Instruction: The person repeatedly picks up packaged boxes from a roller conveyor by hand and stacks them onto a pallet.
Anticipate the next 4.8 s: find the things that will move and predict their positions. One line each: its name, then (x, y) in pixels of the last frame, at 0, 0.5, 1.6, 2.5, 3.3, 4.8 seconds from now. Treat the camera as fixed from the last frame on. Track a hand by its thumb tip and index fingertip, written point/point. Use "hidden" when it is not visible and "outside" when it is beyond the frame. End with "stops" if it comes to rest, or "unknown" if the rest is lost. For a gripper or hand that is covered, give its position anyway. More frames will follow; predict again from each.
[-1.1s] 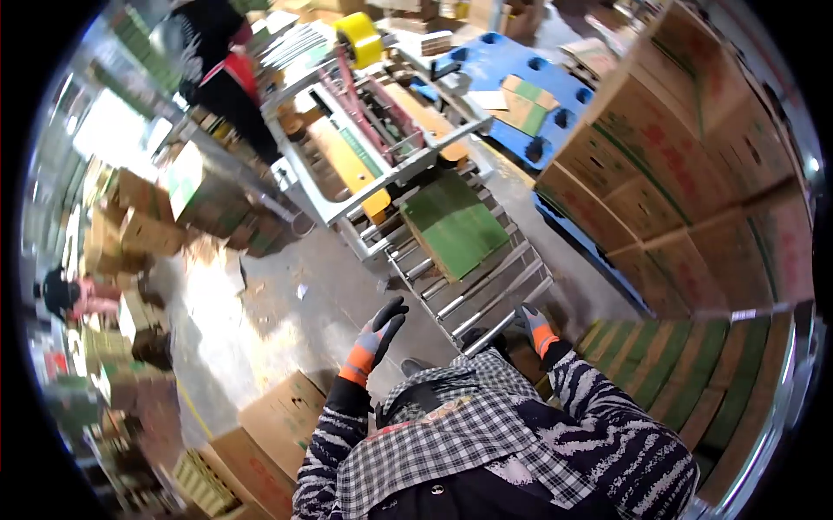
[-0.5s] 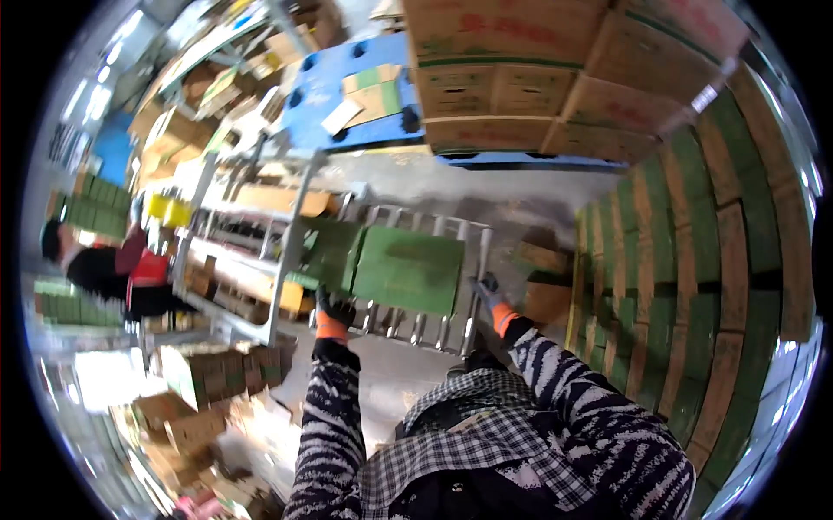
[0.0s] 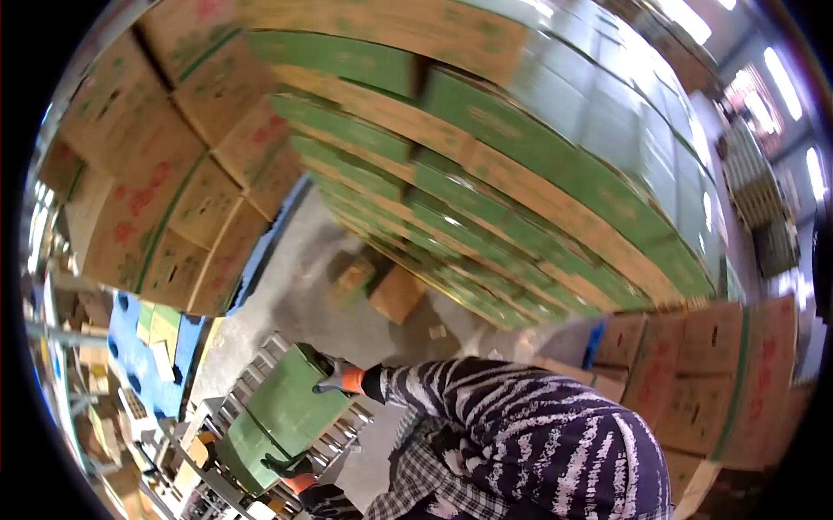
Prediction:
green cardboard box: (299, 396) (442, 377) (738, 86) (643, 32) hidden hidden
green cardboard box: (250, 454) (228, 393) outside outside stops
green cardboard box: hidden hidden hidden hidden (294, 370) (672, 170)
green cardboard box: hidden hidden hidden hidden (246, 450) (263, 193)
left hand: (263, 462)/(270, 442) (343, 485)/(349, 435) (674, 23)/(662, 20) (725, 96)/(704, 83) (333, 376)/(298, 381) (334, 347)/(347, 268)
right hand: (318, 386)/(319, 348) (575, 435)/(602, 362) (734, 103)/(732, 95) (655, 51)/(654, 50) (469, 309)/(350, 289) (734, 265)/(714, 170)

